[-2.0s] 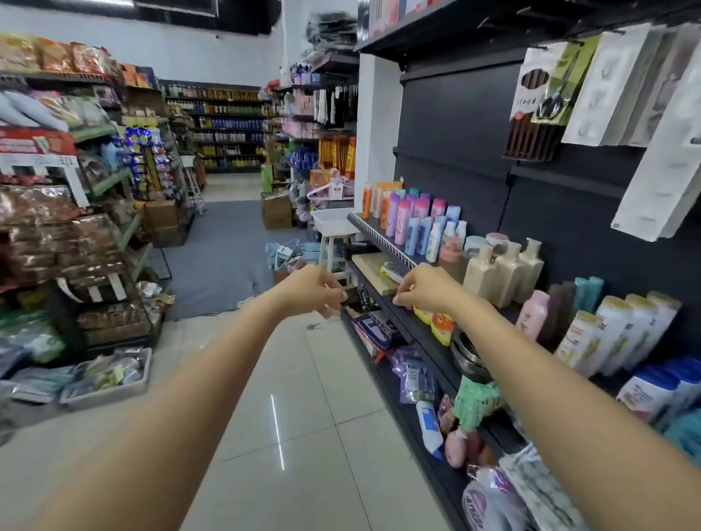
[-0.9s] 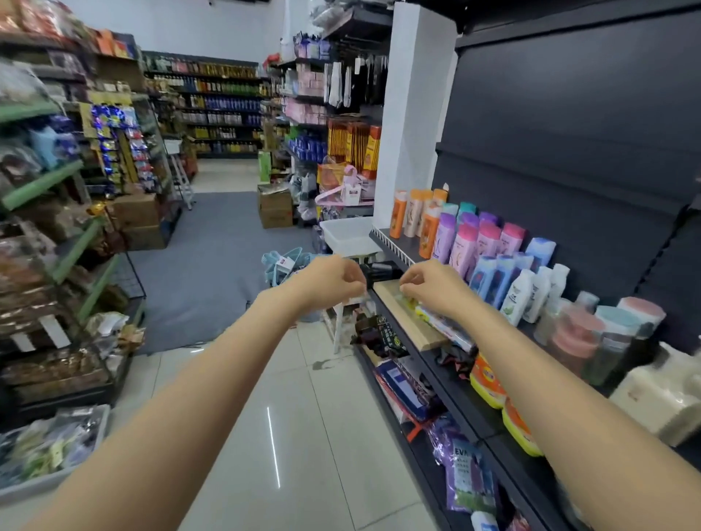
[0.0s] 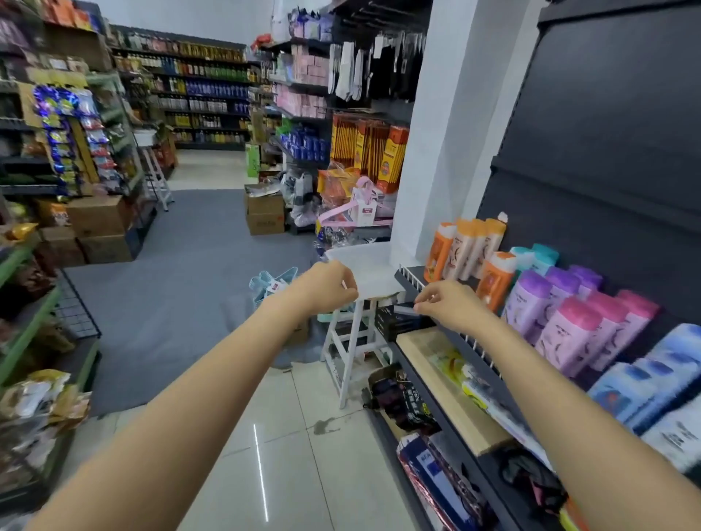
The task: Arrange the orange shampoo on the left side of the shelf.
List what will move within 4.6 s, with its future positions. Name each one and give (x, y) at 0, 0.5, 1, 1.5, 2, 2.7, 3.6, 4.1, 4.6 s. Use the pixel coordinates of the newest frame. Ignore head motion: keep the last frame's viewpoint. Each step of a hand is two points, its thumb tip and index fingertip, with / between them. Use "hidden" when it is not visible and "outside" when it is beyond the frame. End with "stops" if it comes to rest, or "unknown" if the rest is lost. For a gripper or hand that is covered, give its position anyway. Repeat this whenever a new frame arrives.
orange shampoo bottle with white cap: (439, 253) (439, 253) (439, 253) (439, 253) (439, 253) (447, 245) (459, 212) (455, 216) (451, 210)
left hand: (354, 289)/(354, 288) (362, 268)/(360, 270) (403, 225)/(404, 230) (422, 207)/(424, 212) (430, 211)/(435, 214) (447, 225)/(465, 220) (435, 201)/(436, 213) (431, 210)/(440, 210) (431, 201)/(438, 199)
right hand: (413, 303)/(413, 304) (406, 281)/(407, 287) (436, 239)/(434, 241) (450, 219)/(453, 220) (439, 224)/(452, 221) (451, 220)/(463, 217) (473, 192)/(486, 191) (468, 203)/(479, 203) (461, 204)/(478, 197)

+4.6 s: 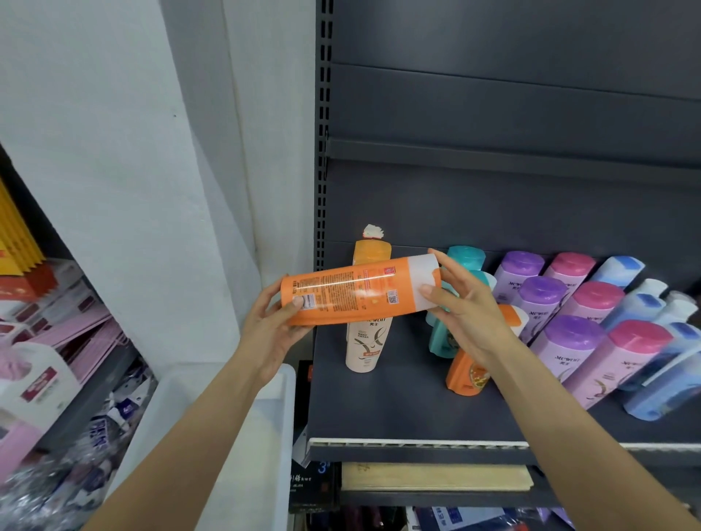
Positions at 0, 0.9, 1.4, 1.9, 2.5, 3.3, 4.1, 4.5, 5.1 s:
orange shampoo bottle with white cap: (360, 291) (383, 304) (383, 321) (368, 352) stops
cream shampoo bottle with orange cap: (368, 338) (368, 338) (368, 338) (368, 338) (368, 338) (397, 311) (514, 258) (498, 250) (473, 238)
left hand: (302, 299)/(294, 277) (328, 313)/(338, 343) (349, 323)/(350, 320) (359, 328)/(358, 307) (367, 315)/(364, 302) (375, 320)/(374, 302) (467, 311)/(466, 281) (443, 280)/(441, 252) (424, 274)/(403, 224)
right hand: (420, 287)/(425, 251) (405, 260)/(430, 256) (391, 286)/(405, 269) (362, 325)/(376, 298) (390, 292)/(392, 284) (393, 295)/(400, 273) (562, 197)/(567, 178) (550, 209)/(561, 202) (532, 237)/(538, 209)

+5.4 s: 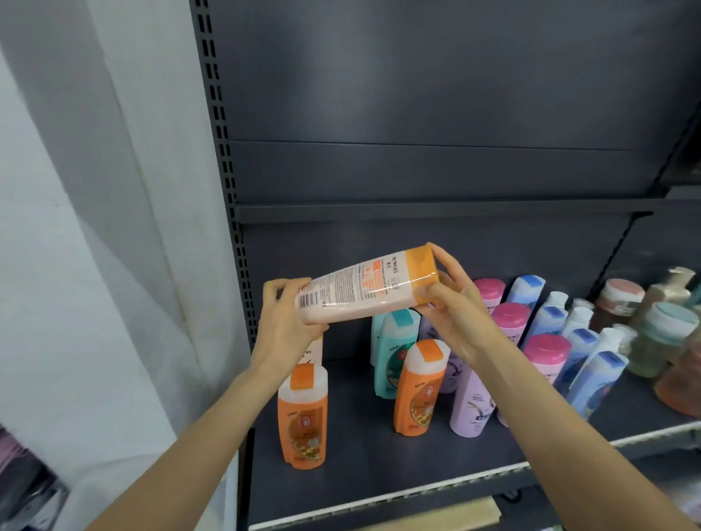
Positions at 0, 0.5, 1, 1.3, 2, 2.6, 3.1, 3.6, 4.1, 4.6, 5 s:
cream shampoo bottle with orange cap: (367, 286) (358, 288) (343, 296) (334, 293) (315, 307) (300, 345) (298, 351) stops
cream shampoo bottle with orange cap: (311, 351) (311, 351) (311, 351) (311, 351) (311, 351) (311, 351) (311, 351) (311, 351) (293, 320) (320, 323) (365, 289)
left hand: (326, 325)/(309, 277) (320, 326)/(306, 274) (308, 327)/(309, 308) (290, 310)/(295, 313) (290, 352)/(288, 338) (297, 368)/(297, 367) (297, 368)/(297, 368) (283, 347)/(281, 353) (295, 341)/(293, 337) (298, 341)/(299, 334) (360, 323)/(350, 283)
right hand: (416, 294)/(419, 249) (413, 289)/(415, 245) (392, 275)/(402, 249) (387, 264)/(392, 256) (329, 277)/(344, 253) (301, 348)/(309, 315) (301, 362)/(306, 332) (317, 335)/(317, 327) (296, 333)/(300, 309) (327, 312)/(332, 288) (376, 259)/(379, 235)

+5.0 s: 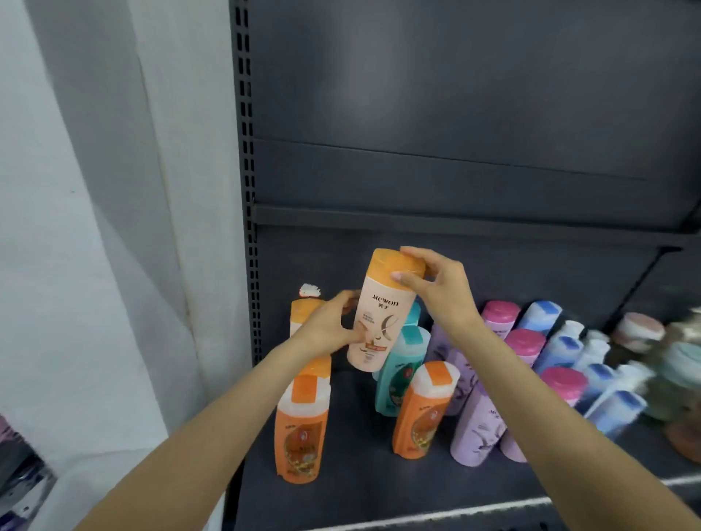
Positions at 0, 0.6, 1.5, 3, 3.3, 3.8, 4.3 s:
cream shampoo bottle with orange cap: (383, 310) (472, 288) (419, 294) (368, 287) (360, 285) (315, 325) (303, 336)
left hand: (369, 338)/(362, 295) (436, 319)/(424, 279) (356, 320)/(360, 273) (318, 288)/(318, 308) (299, 326)/(300, 321) (299, 345)/(293, 351) (300, 344)/(290, 350)
right hand: (392, 275)/(398, 249) (470, 258)/(502, 252) (458, 306)/(464, 268) (420, 267)/(425, 258) (381, 265)/(394, 247) (318, 308)/(326, 286) (302, 341)/(308, 316)

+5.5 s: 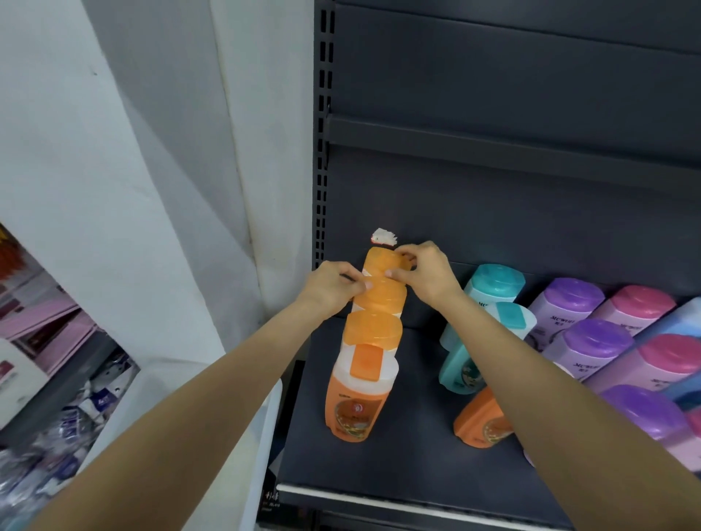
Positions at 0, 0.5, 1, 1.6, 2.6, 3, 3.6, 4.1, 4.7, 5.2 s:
cream shampoo bottle with orange cap: (386, 263) (413, 283) (523, 281) (687, 325) (610, 298) (544, 272) (510, 250) (482, 251) (464, 224) (401, 250)
left hand: (371, 282)/(366, 280) (370, 281)/(368, 278) (445, 262)/(441, 228) (507, 304)/(505, 253) (434, 303)/(440, 229) (401, 280)/(405, 203) (394, 264)/(402, 199) (376, 217)/(375, 228) (365, 244)/(363, 239) (370, 276)/(365, 281)
right hand: (384, 273)/(393, 249) (408, 281)/(418, 254) (506, 219)/(526, 184) (697, 216)/outside (664, 224)/(686, 183) (617, 262)/(609, 209) (594, 238)/(582, 211) (557, 255)/(552, 235) (497, 201)/(533, 192) (404, 241)/(422, 218)

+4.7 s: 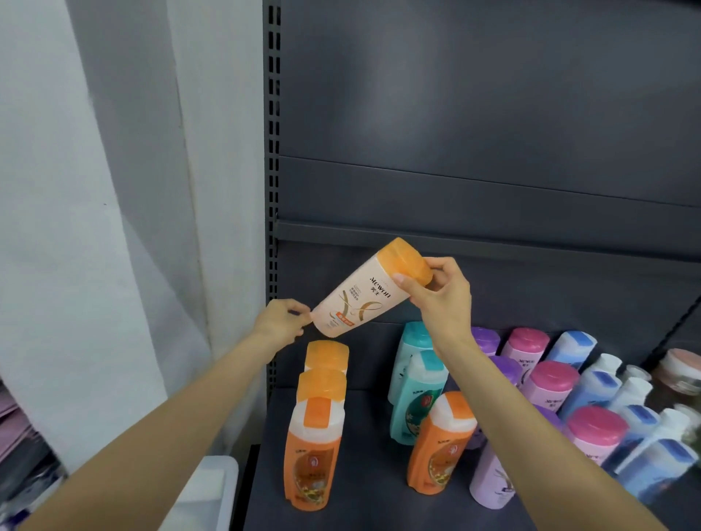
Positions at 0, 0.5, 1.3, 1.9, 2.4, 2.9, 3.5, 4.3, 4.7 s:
cream shampoo bottle with orange cap: (369, 289) (339, 316) (327, 329) (335, 336) (335, 336) (335, 336) (335, 336) hidden hidden
orange shampoo bottle with white cap: (441, 443) (441, 443) (441, 443) (441, 443) (441, 443) (441, 444) (418, 403) (420, 361) (418, 358)
left hand: (310, 312)/(308, 309) (317, 340)/(313, 345) (316, 339)/(312, 344) (326, 328)/(329, 319) (381, 384)/(379, 370) (350, 409)/(355, 380) (391, 386)/(389, 406) (386, 386)/(381, 340) (352, 398)/(369, 342)
right hand: (395, 273)/(417, 265) (341, 308)/(354, 289) (329, 340)/(332, 320) (373, 341)/(368, 328) (452, 414)/(453, 383) (438, 422)/(438, 388) (463, 358)/(463, 345) (488, 339)/(482, 351) (481, 359)/(473, 339)

